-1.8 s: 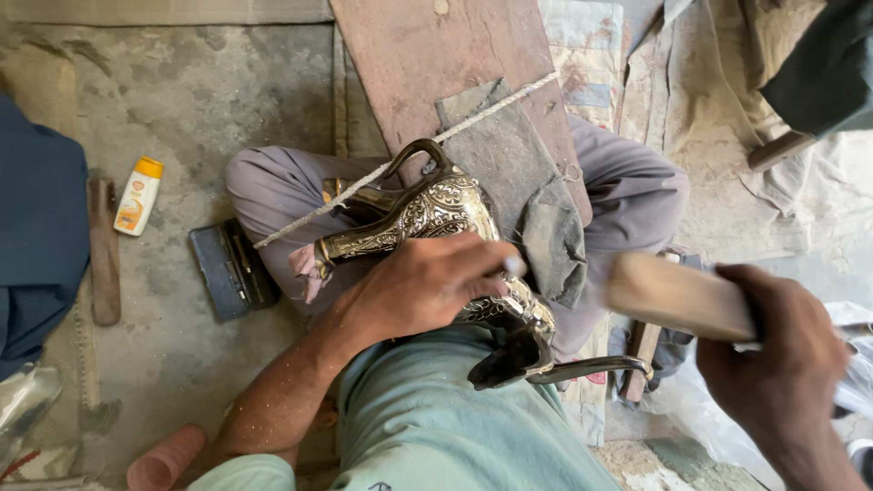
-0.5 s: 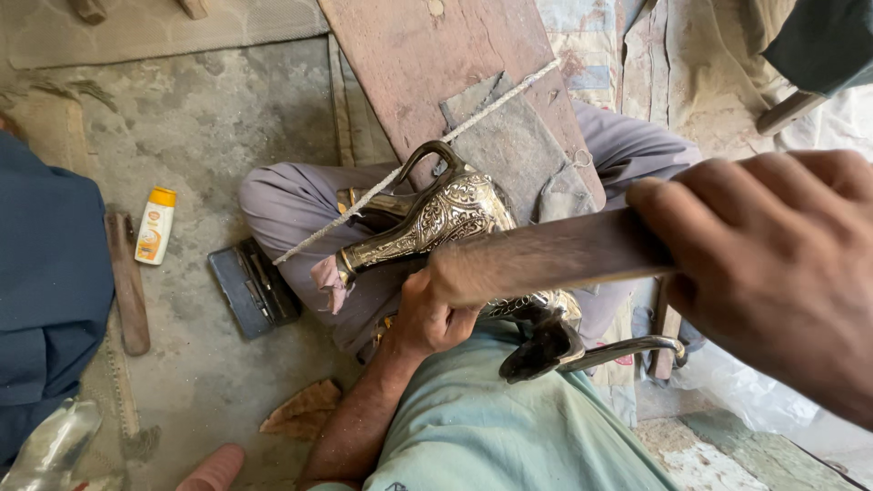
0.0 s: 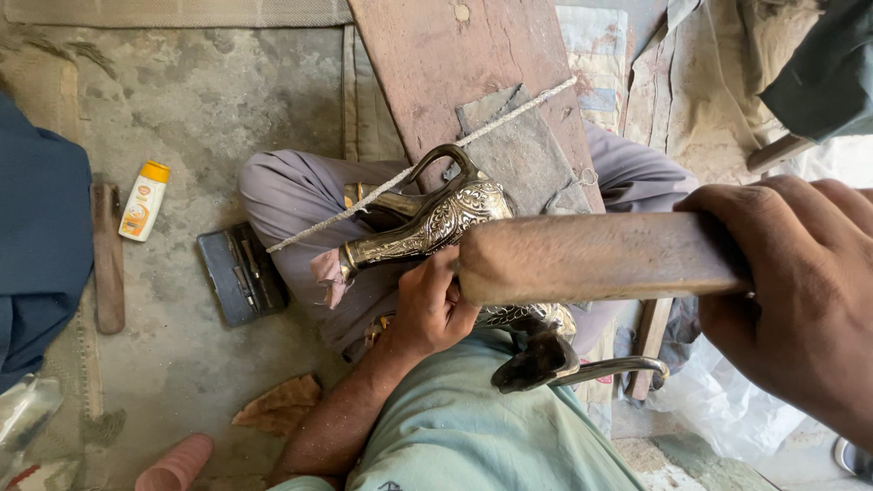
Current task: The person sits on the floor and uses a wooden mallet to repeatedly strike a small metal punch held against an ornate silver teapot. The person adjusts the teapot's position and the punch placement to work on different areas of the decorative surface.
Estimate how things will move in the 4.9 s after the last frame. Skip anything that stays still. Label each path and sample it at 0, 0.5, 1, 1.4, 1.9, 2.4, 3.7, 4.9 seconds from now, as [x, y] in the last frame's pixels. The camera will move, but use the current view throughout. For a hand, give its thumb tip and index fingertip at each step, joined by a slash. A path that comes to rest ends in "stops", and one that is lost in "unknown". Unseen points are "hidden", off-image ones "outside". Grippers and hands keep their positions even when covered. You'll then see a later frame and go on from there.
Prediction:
wooden mallet: [621, 256] [573, 267] [586, 278] [571, 275] [577, 285] [604, 320] [499, 212] [541, 243]
small metal punch: hidden hidden hidden hidden hidden [473, 293] [432, 282] hidden
left hand: [481, 280]/[470, 251] [495, 307]/[475, 269] [488, 307]/[480, 281] [490, 303]/[480, 283] [492, 299]/[482, 274] [491, 298]/[475, 274] [462, 274]/[444, 267] [465, 282]/[448, 265]
right hand: [712, 279]/[700, 209] [654, 261]/[638, 189] [677, 274]/[665, 222] [637, 277]/[638, 212] [663, 281]/[653, 226] [683, 297]/[655, 218] [621, 224]/[569, 136] [642, 249]/[562, 161]

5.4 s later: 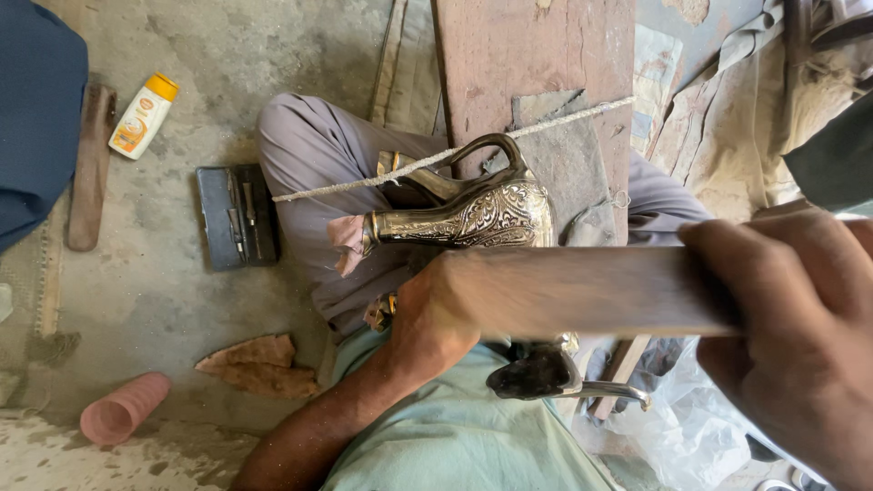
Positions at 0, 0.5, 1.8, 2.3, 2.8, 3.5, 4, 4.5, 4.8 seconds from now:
wooden mallet: [607, 292] [684, 253] [632, 292] [667, 278] [656, 282] [720, 314] [745, 244] [631, 280] [621, 279]
small metal punch: hidden [492, 281] hidden [510, 284] [515, 285] [516, 275] [507, 266] hidden hidden
left hand: [485, 289]/[479, 270] [488, 295]/[492, 272] [502, 288]/[507, 267] [509, 291]/[516, 270] [501, 291]/[524, 274] [510, 290]/[518, 267] [511, 284]/[508, 256] [503, 285]/[511, 263] [499, 291]/[512, 265]
right hand: [708, 313]/[696, 220] [682, 282]/[693, 208] [703, 298]/[725, 264] [706, 285]/[725, 252] [708, 305]/[718, 262] [704, 320]/[739, 266] [700, 298]/[731, 217] [699, 307]/[720, 248] [701, 321]/[710, 261]

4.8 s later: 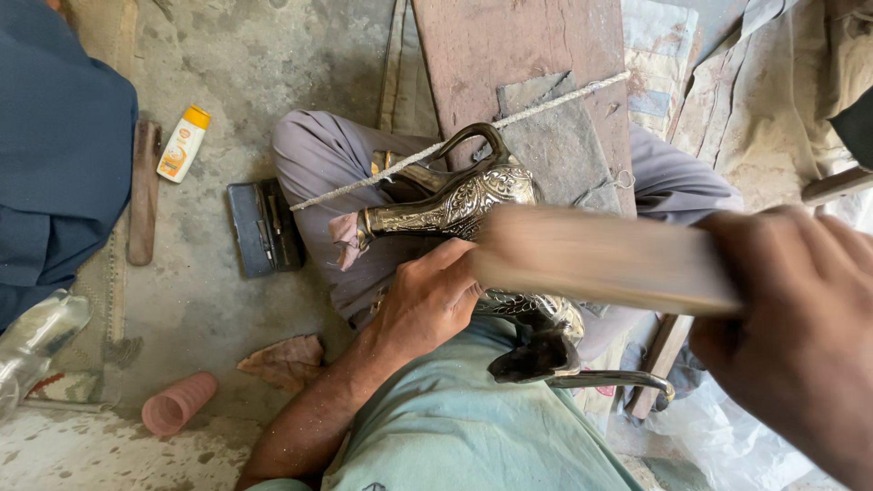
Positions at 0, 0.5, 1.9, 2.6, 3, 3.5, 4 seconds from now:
wooden mallet: [614, 262] [619, 283] [526, 307] [491, 336] [482, 335] [516, 289] [496, 296]
left hand: [491, 282]/[498, 255] [485, 280]/[497, 254] [487, 292]/[486, 272] [494, 325]/[493, 293] [486, 294]/[498, 276] [487, 293]/[493, 272] [488, 293]/[484, 270]
right hand: [706, 303]/[704, 235] [689, 304]/[705, 237] [669, 333]/[640, 228] [638, 307]/[572, 236] [620, 302]/[551, 225] [627, 286]/[558, 225] [642, 288]/[587, 229]

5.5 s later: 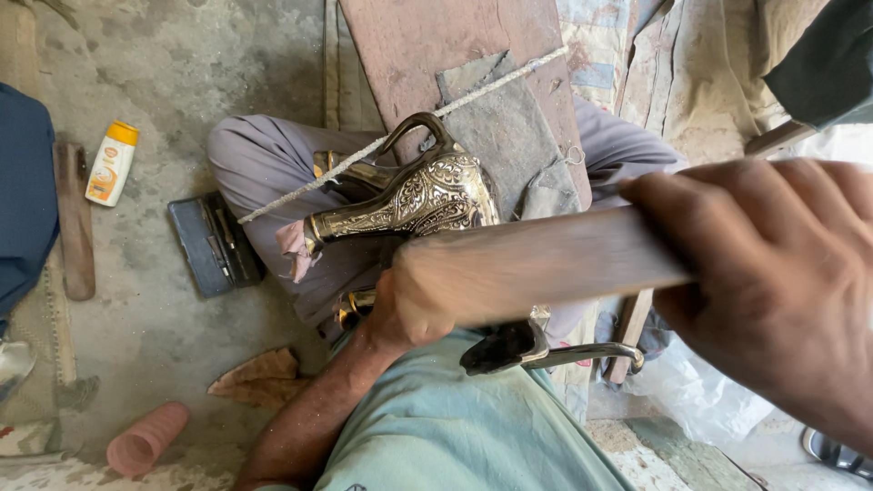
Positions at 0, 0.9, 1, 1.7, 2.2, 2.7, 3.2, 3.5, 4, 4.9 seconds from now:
wooden mallet: [552, 266] [555, 268] [564, 291] [564, 280] [557, 292] [511, 283] [521, 310] [537, 281] [656, 156] [646, 178]
small metal punch: hidden hidden hidden hidden [400, 270] hidden hidden hidden [339, 257] [375, 242]
left hand: [473, 294]/[440, 258] [472, 298]/[458, 265] [474, 300]/[459, 263] [475, 287]/[470, 259] [459, 292]/[429, 260] [462, 295]/[451, 272] [466, 292]/[447, 271] [464, 294]/[452, 278] [371, 266]/[354, 252] [406, 263]/[385, 234]
right hand: [637, 253]/[640, 184] [640, 262]/[641, 213] [658, 277]/[644, 215] [653, 278]/[642, 227] [634, 267]/[649, 214] [607, 256]/[594, 213] [600, 287]/[607, 241] [609, 256]/[615, 212] [644, 194]/[680, 167] [616, 222]/[638, 208]

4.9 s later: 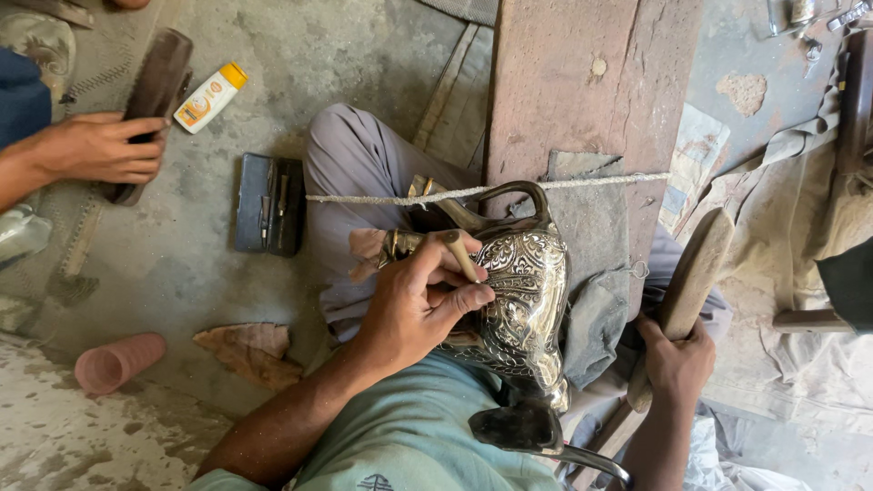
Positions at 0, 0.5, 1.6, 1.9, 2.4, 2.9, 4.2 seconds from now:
wooden mallet: [686, 293] [720, 300] [683, 342] [615, 342] [617, 348] [630, 350] [798, 286]
small metal punch: [464, 259] [502, 292] [506, 307] hidden hidden hidden [520, 305]
left hand: [487, 291]/[475, 255] [507, 320]/[510, 288] [504, 330]/[512, 305] [504, 328]/[516, 307] [503, 327]/[516, 307] [508, 327]/[524, 303] [510, 331]/[527, 304]
right hand: [645, 320]/[666, 316] [663, 343]/[702, 323] [723, 387]/[753, 322] [726, 392]/[748, 311] [740, 412]/[749, 322] [738, 427]/[744, 349] [740, 356]/[747, 318]

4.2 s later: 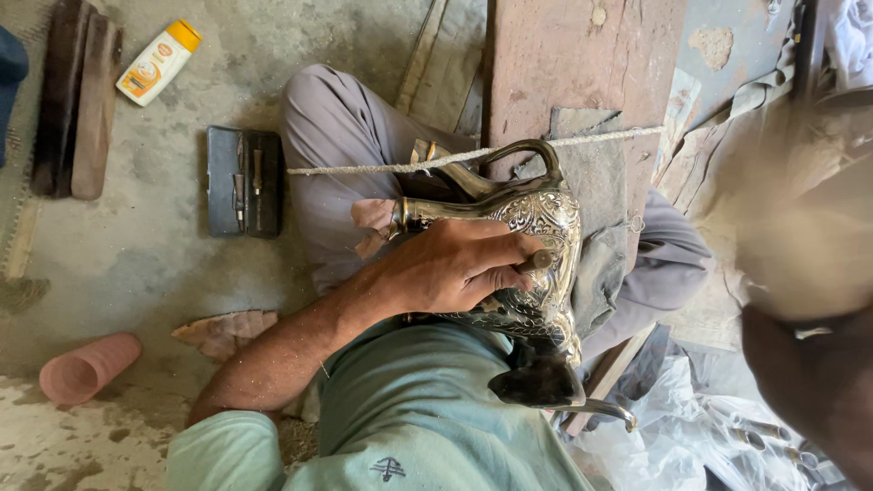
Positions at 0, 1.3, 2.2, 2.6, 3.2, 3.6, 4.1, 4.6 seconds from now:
wooden mallet: [798, 218] [657, 259] [711, 218] [704, 253] [830, 276] [688, 261] [712, 247] [708, 279]
small metal punch: [536, 261] [533, 261] [554, 250] [555, 248] [557, 246] [533, 249] [547, 257] [544, 265]
left hand: [525, 288]/[545, 258] [527, 284]/[546, 251] [534, 278]/[559, 244] [537, 277]/[564, 245] [535, 271]/[563, 233] [537, 283]/[538, 253] [539, 288]/[549, 254] [536, 289]/[546, 264]
right hand: [745, 290]/[751, 254] [756, 294]/[746, 238] [752, 274]/[749, 238] [743, 283]/[774, 247] [730, 286]/[752, 255] [719, 312]/[758, 241] [716, 301]/[737, 229] [727, 312]/[781, 250]

